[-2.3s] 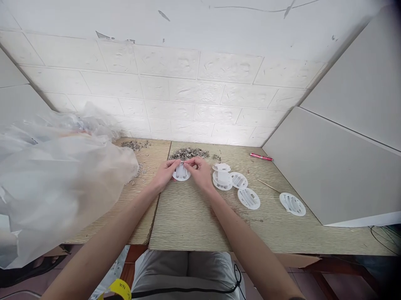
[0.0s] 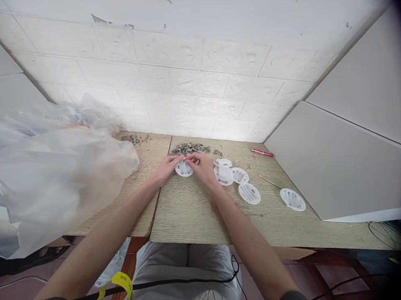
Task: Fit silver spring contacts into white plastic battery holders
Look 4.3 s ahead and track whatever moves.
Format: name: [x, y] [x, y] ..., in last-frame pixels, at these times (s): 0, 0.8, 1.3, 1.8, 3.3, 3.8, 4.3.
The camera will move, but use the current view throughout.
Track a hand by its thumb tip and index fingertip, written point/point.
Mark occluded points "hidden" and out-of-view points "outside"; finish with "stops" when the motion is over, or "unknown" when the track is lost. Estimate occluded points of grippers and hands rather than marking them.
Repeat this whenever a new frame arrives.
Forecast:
round white plastic battery holder: [184, 167] [182, 170] [185, 164] [185, 161] [179, 157] stops
left hand: [186, 156]/[187, 163] [178, 172]/[183, 155] [186, 162]/[189, 156] [181, 151]/[189, 149] [186, 164]/[186, 148] stops
right hand: [187, 160]/[186, 160] [183, 164]/[179, 163] [190, 160]/[188, 160] [194, 155]/[191, 155] [189, 158]/[185, 157] [190, 156]/[188, 154] [191, 155]/[188, 153]

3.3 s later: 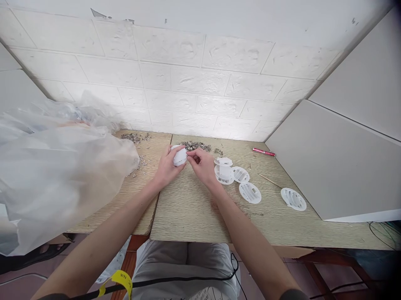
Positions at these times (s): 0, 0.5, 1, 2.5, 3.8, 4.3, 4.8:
round white plastic battery holder: [179, 156] [181, 157] [181, 157] [182, 152] [183, 162] [183, 166] [182, 166]
left hand: [186, 162]/[186, 147] [186, 163]/[188, 148] [186, 163]/[188, 148] [183, 150]/[187, 150] [189, 155]/[188, 156] [190, 157]/[187, 161] [189, 158]/[189, 160]
right hand: [189, 157]/[186, 156] [191, 154]/[188, 152] [191, 154]/[188, 152] [195, 151]/[192, 149] [189, 156]/[189, 158] stops

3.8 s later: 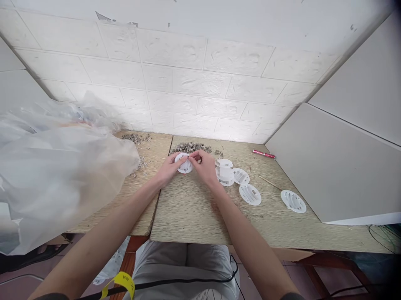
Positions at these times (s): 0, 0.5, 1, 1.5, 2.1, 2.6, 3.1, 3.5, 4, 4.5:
round white plastic battery holder: [184, 163] [183, 167] [183, 167] [189, 159] [175, 154] [175, 157] [179, 160] [180, 165] [182, 166] [182, 167]
thin wooden stick: [271, 183] [271, 183] [271, 183] [271, 183] [271, 183] [271, 183] [264, 162] [188, 166] stops
left hand: [190, 156]/[189, 157] [190, 159]/[188, 162] [190, 159]/[189, 161] [186, 155]/[190, 151] [169, 144]/[177, 148] [171, 149]/[180, 152] [176, 150]/[184, 157] [181, 154]/[186, 163] [182, 155]/[185, 164] [183, 156]/[183, 165]
right hand: [190, 157]/[190, 159] [186, 159]/[189, 157] [187, 159]/[189, 157] [194, 155]/[195, 153] [189, 165]/[185, 164] [253, 159]/[249, 161] [262, 164]/[261, 165] [191, 167]/[185, 168] stops

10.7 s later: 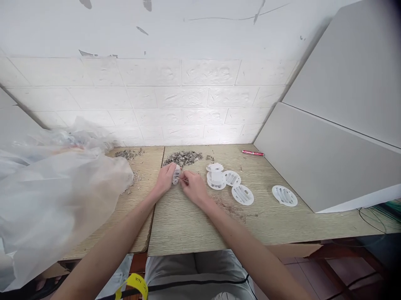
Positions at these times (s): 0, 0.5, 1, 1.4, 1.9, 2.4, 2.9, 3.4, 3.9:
round white plastic battery holder: [176, 174] [175, 174] [177, 174] [176, 173] [176, 171] [185, 179] [184, 174] [183, 182] [182, 195]
thin wooden stick: [182, 178] [183, 176] [183, 183] [183, 184] [189, 174] [197, 171] hidden hidden hidden
left hand: [176, 164]/[179, 172] [175, 163]/[180, 171] [176, 163]/[181, 171] [176, 163]/[182, 170] [172, 160]/[181, 164] [186, 171]/[183, 171] [185, 174]/[183, 176] [188, 176]/[185, 176] [184, 192]/[184, 194]
right hand: [182, 181]/[180, 181] [180, 177]/[181, 182] [181, 185]/[178, 186] [181, 186]/[179, 188] [185, 176]/[185, 181] [190, 171]/[191, 174] [189, 173]/[187, 174] [188, 175]/[188, 179] [188, 191]/[192, 192]

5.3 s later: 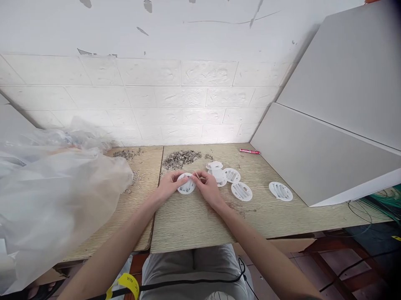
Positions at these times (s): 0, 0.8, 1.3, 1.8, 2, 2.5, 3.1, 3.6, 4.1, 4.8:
round white plastic battery holder: [186, 183] [190, 181] [190, 184] [196, 182] [195, 182] [195, 177] [195, 172] stops
thin wooden stick: [198, 178] [202, 177] hidden hidden hidden hidden [204, 163] stops
left hand: [191, 176]/[192, 176] [190, 176]/[192, 174] [192, 178]/[194, 181] [195, 176]/[197, 177] [196, 176]/[197, 177] [192, 165]/[195, 167] [196, 171]/[195, 165] [192, 165]/[197, 168] stops
right hand: [191, 176]/[192, 178] [195, 178]/[197, 177] [190, 174]/[185, 175] [141, 179]/[140, 184] [141, 179]/[138, 183] [168, 162]/[167, 164] [197, 166]/[193, 166] [197, 166]/[195, 167] [197, 168]/[195, 169] [196, 168]/[198, 172]

